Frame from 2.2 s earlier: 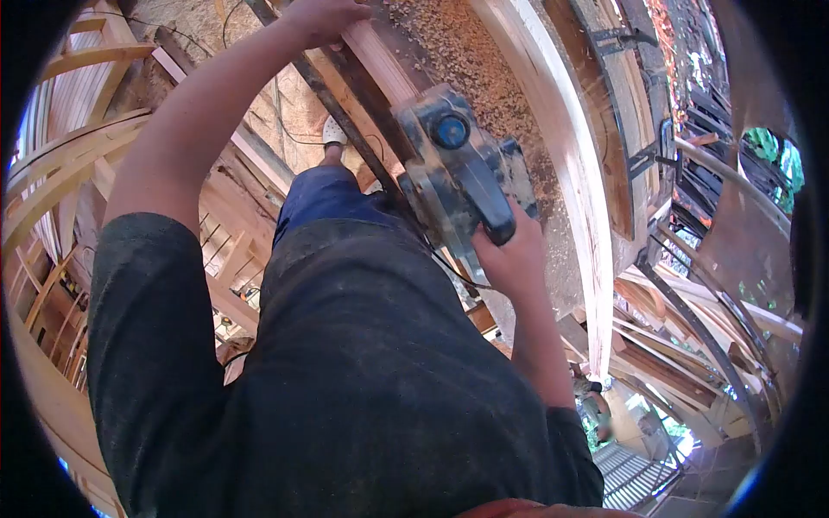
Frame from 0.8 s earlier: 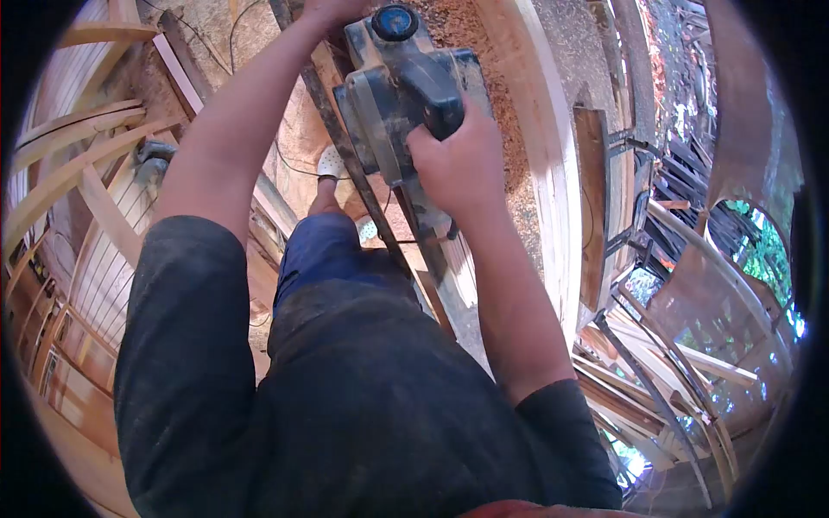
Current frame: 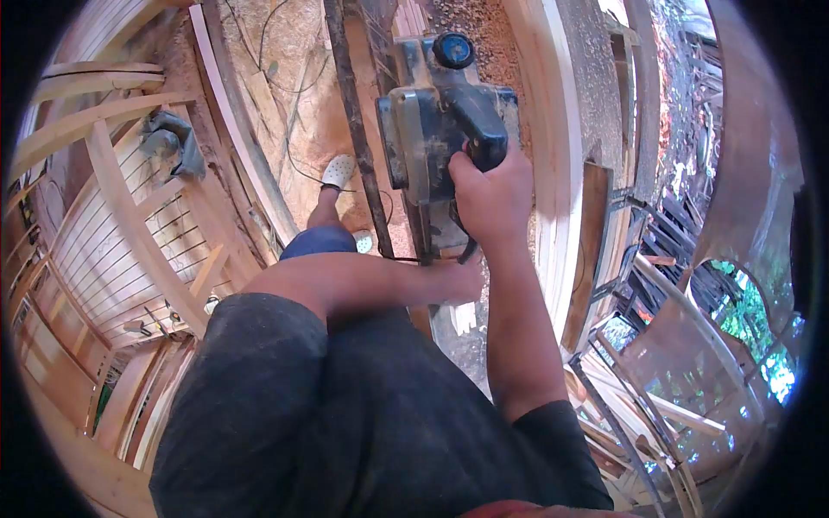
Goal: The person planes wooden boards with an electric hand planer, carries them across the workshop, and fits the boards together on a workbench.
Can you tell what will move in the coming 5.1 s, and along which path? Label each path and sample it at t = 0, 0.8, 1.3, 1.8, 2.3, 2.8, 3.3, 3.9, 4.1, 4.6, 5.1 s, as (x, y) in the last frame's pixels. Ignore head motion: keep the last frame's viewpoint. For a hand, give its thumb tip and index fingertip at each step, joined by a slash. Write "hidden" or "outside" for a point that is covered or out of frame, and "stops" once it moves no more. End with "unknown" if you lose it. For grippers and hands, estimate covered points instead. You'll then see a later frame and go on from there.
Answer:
electric hand planer: (447, 129) (499, 173) (494, 392) (466, 382) (274, 282) (211, 223) (209, 227) (196, 235) (196, 235) (196, 235) hidden
bundle of narrow wooden slats: (456, 278) (422, 163) (407, 228) (216, 333) (172, 351) (158, 305) (166, 331) (164, 335) (160, 334) (168, 311) (103, 340)
pair of thin wooden strips: hidden hidden hidden hidden hidden hidden hidden (401, 137) (398, 133) (300, 140) (72, 212)
left hand: (469, 294)/(472, 292) (414, 301)/(425, 294) (392, 232)/(418, 214) (231, 353)/(221, 333) (186, 355)/(188, 354) (185, 331)/(190, 332) (202, 356)/(200, 359) (178, 354)/(177, 350) (181, 354)/(176, 353) (182, 327)/(188, 327) (154, 368)/(139, 352)
right hand: (458, 151)/(471, 136) (519, 201)/(534, 187) (499, 426)/(507, 422) (456, 424)/(465, 418) (273, 332)/(261, 309) (190, 256)/(187, 245) (179, 253)/(174, 249) (407, 168)/(418, 161) (405, 167)/(415, 159) (308, 171)/(316, 163) (181, 330)/(188, 301)

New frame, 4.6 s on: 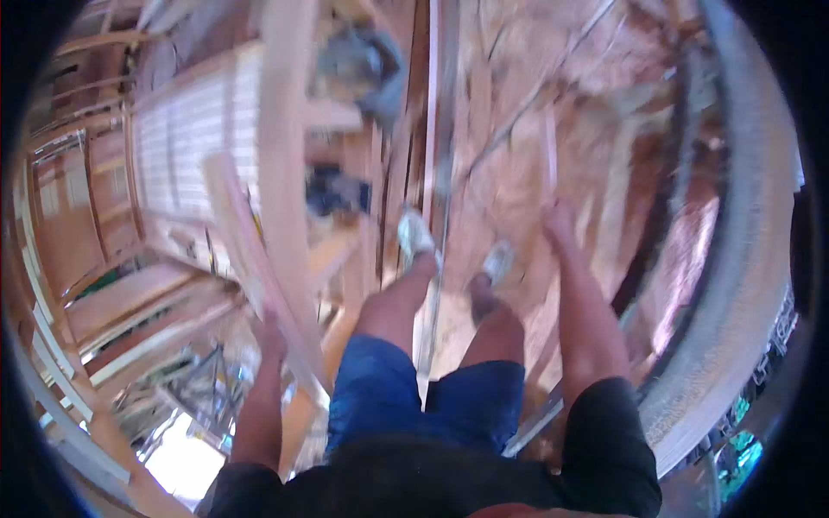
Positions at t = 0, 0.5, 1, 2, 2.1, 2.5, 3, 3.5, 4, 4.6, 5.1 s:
bundle of narrow wooden slats: (259, 272) (117, 314) hidden hidden hidden outside outside outside outside outside outside
pair of thin wooden strips: (551, 168) hidden hidden hidden hidden outside outside outside outside outside (313, 517)
left hand: (267, 303)/(271, 304) (237, 424)/(204, 365) unknown
right hand: (544, 208)/(552, 203) (536, 477)/(588, 406) unknown

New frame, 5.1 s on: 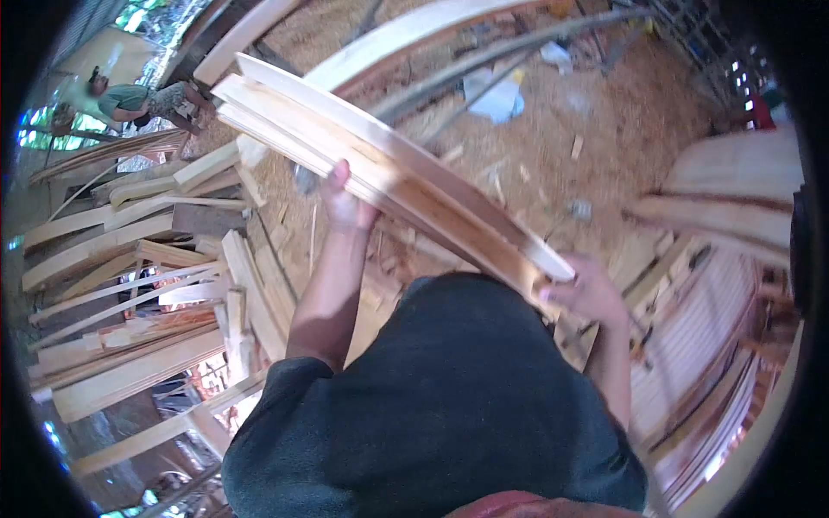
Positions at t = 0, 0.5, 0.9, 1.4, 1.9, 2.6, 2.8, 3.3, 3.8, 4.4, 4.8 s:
bundle of narrow wooden slats: (382, 188) (593, 26) (647, 0) outside (737, 59) hidden hidden hidden hidden outside outside
pair of thin wooden strips: (408, 155) (600, 28) (660, 13) (715, 42) (738, 50) hidden hidden hidden hidden outside outside
left hand: (336, 166)/(350, 134) (592, 4)/(589, 15) outside (708, 11)/(702, 4) (735, 57)/(742, 60) unknown
right hand: (541, 292)/(545, 273) (671, 149)/(671, 135) (695, 82)/(697, 84) (732, 79)/(733, 82) (756, 80)/(755, 86) unknown

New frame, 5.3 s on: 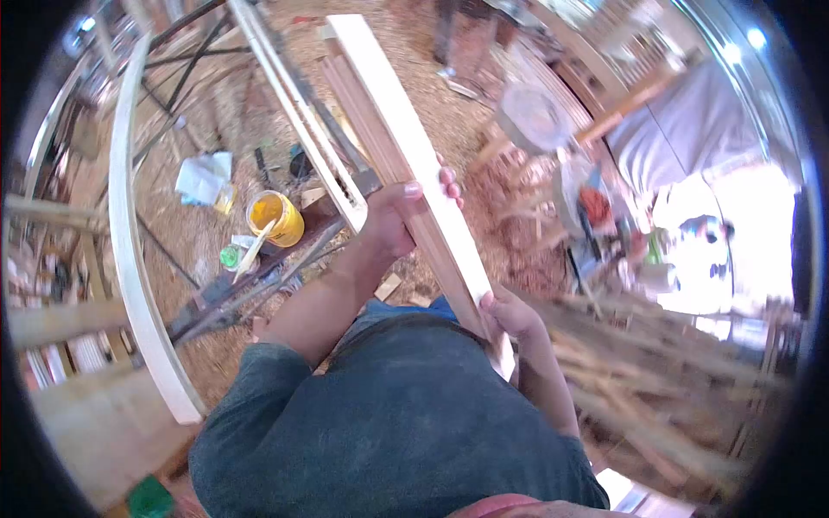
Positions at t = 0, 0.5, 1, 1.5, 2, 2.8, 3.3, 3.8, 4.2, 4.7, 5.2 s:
bundle of narrow wooden slats: (417, 207) (523, 109) (492, 65) (373, 19) (334, 27) (291, 73) (282, 89) (272, 81) (277, 83) (274, 72) (268, 78)
pair of thin wooden strips: (430, 188) (526, 102) (493, 58) (371, 14) (332, 26) (298, 77) hidden hidden hidden hidden hidden
long curved wooden planks: (295, 104) (295, 104) (276, 67) (267, 78) (254, 61) (266, 92) outside stops
left hand: (416, 188)/(440, 160) (403, 105)/(364, 81) (326, 138)/(292, 142) (305, 102)/(282, 111) (290, 100)/(261, 123) (308, 130)/(294, 143) (300, 148)/(296, 169) (294, 148)/(292, 156) (299, 158)/(294, 155) (311, 97)/(289, 119) (302, 112)/(278, 126)
right hand: (485, 295)/(471, 300) (565, 162)/(559, 175) (526, 94)/(530, 114) (427, 27)/(434, 41) (388, 8)/(392, 13) (326, 21)/(311, 15) (274, 61)/(254, 66) (258, 47)/(237, 46) (259, 46)/(239, 46) (263, 38)/(248, 42) (253, 50)/(246, 52)

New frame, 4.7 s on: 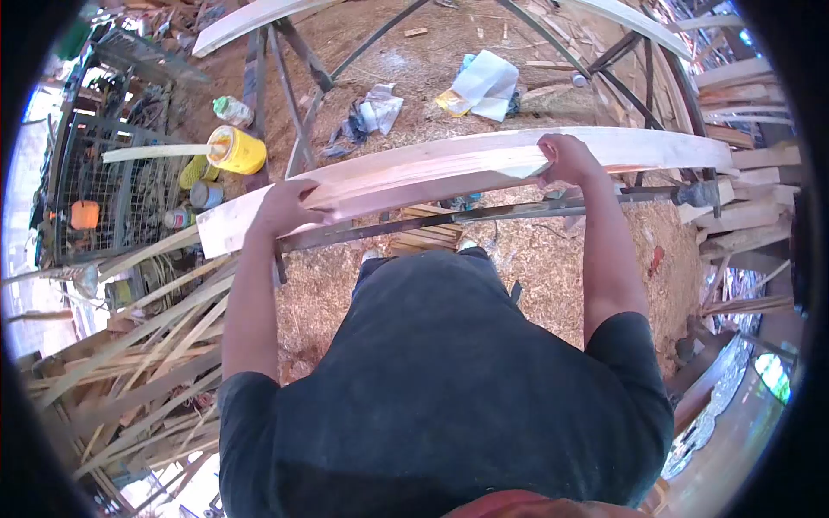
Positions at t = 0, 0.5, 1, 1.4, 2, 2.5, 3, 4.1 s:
bundle of narrow wooden slats: (425, 179) (434, 170) (537, 161) (566, 153) (567, 152) (569, 149) (553, 156) (456, 162)
left hand: (327, 221)/(318, 186) (335, 204)/(334, 171) (494, 185)/(503, 151) (531, 180)/(528, 150) (529, 184)/(529, 150) (523, 174)/(528, 147) (496, 184)/(504, 148) (336, 209)/(347, 177)
right hand: (543, 179)/(546, 153) (531, 159)/(535, 149) (535, 316)/(537, 306) (443, 413)/(440, 412) (531, 388)/(526, 386) (459, 385)/(453, 386) (460, 392)/(457, 391) (428, 402)/(426, 401)

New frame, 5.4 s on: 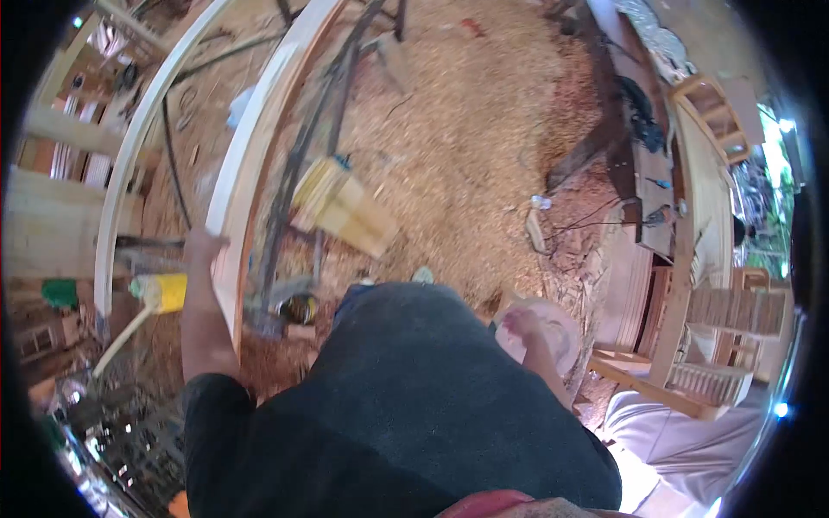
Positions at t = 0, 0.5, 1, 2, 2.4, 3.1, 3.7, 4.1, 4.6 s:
bundle of narrow wooden slats: (244, 142) (294, 100) stops
wide thin yellowish board: (352, 218) (352, 218) (360, 216) (371, 235) (393, 250) (475, 236) (461, 241) (446, 223) (442, 218)
left hand: (226, 243)/(207, 238) (310, 223)/(304, 197) (346, 234)/(324, 210) (352, 260)/(339, 245) (401, 256)/(389, 259) (452, 218)/(446, 192) (352, 173)/(340, 160) (327, 124)/(336, 130) (339, 122)/(346, 134)
right hand: (508, 316)/(505, 316) (499, 336)/(502, 336) (472, 441)/(476, 444) (504, 400)/(508, 400) (514, 387)/(518, 387) (571, 283)/(551, 282) (575, 282)/(549, 281) (552, 300)/(551, 304) (533, 304)/(532, 312)

